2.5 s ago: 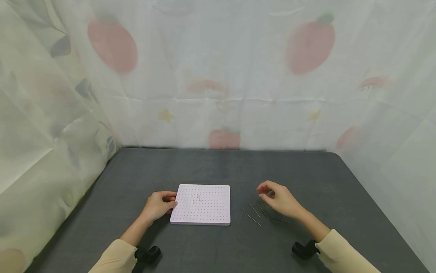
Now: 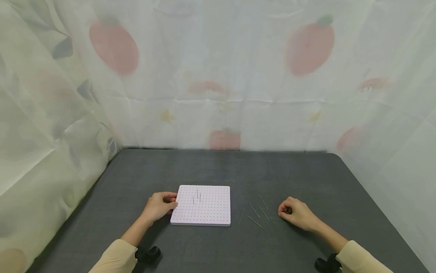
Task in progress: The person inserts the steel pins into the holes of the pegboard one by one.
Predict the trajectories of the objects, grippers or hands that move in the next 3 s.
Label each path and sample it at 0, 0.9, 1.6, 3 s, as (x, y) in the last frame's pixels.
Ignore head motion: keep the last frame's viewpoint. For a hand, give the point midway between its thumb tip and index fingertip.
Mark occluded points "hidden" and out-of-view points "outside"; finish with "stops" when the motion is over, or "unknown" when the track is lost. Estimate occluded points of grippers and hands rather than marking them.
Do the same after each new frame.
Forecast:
thin steel pin: (278, 212) (276, 206) (268, 193) (238, 188)
right hand: (275, 216) (274, 208) (265, 194) (234, 189)

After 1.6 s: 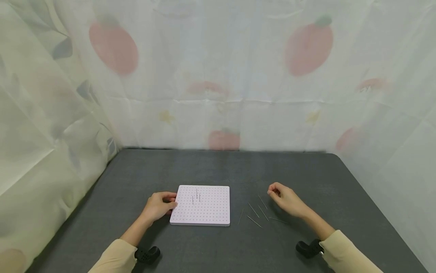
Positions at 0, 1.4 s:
thin steel pin: (267, 193) (238, 188)
right hand: (265, 194) (233, 189)

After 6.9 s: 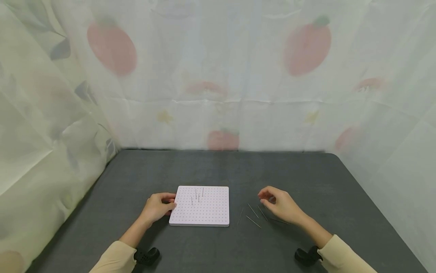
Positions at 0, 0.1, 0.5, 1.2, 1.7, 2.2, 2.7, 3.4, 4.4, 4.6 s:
thin steel pin: (275, 221) (275, 221) (275, 221) (275, 221) (275, 221) (274, 221) (272, 217) (259, 203) (240, 193) (236, 193)
right hand: (256, 201) (259, 203) (267, 211) (272, 221) (272, 222) (273, 223) (271, 217) (257, 204) (236, 194) (232, 194)

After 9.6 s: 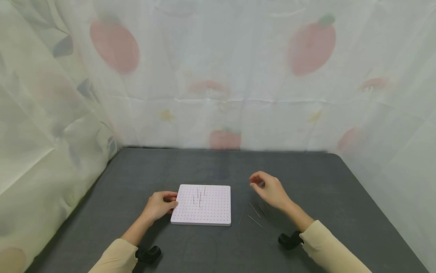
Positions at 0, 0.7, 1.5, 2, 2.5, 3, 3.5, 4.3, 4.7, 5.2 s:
thin steel pin: hidden (264, 203) (264, 203) (264, 203) (264, 201) (264, 200) (263, 200) (259, 193) (256, 191) (250, 189)
right hand: (246, 184) (258, 194) (257, 201) (259, 201) (259, 201) (260, 203) (260, 203) (258, 195) (254, 191) (247, 189)

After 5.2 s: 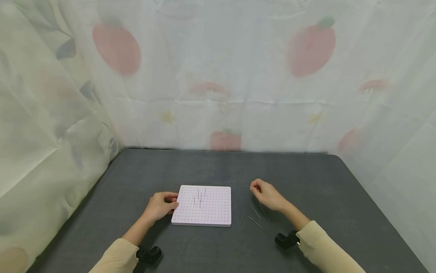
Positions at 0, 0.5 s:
right hand: (247, 190) (238, 192)

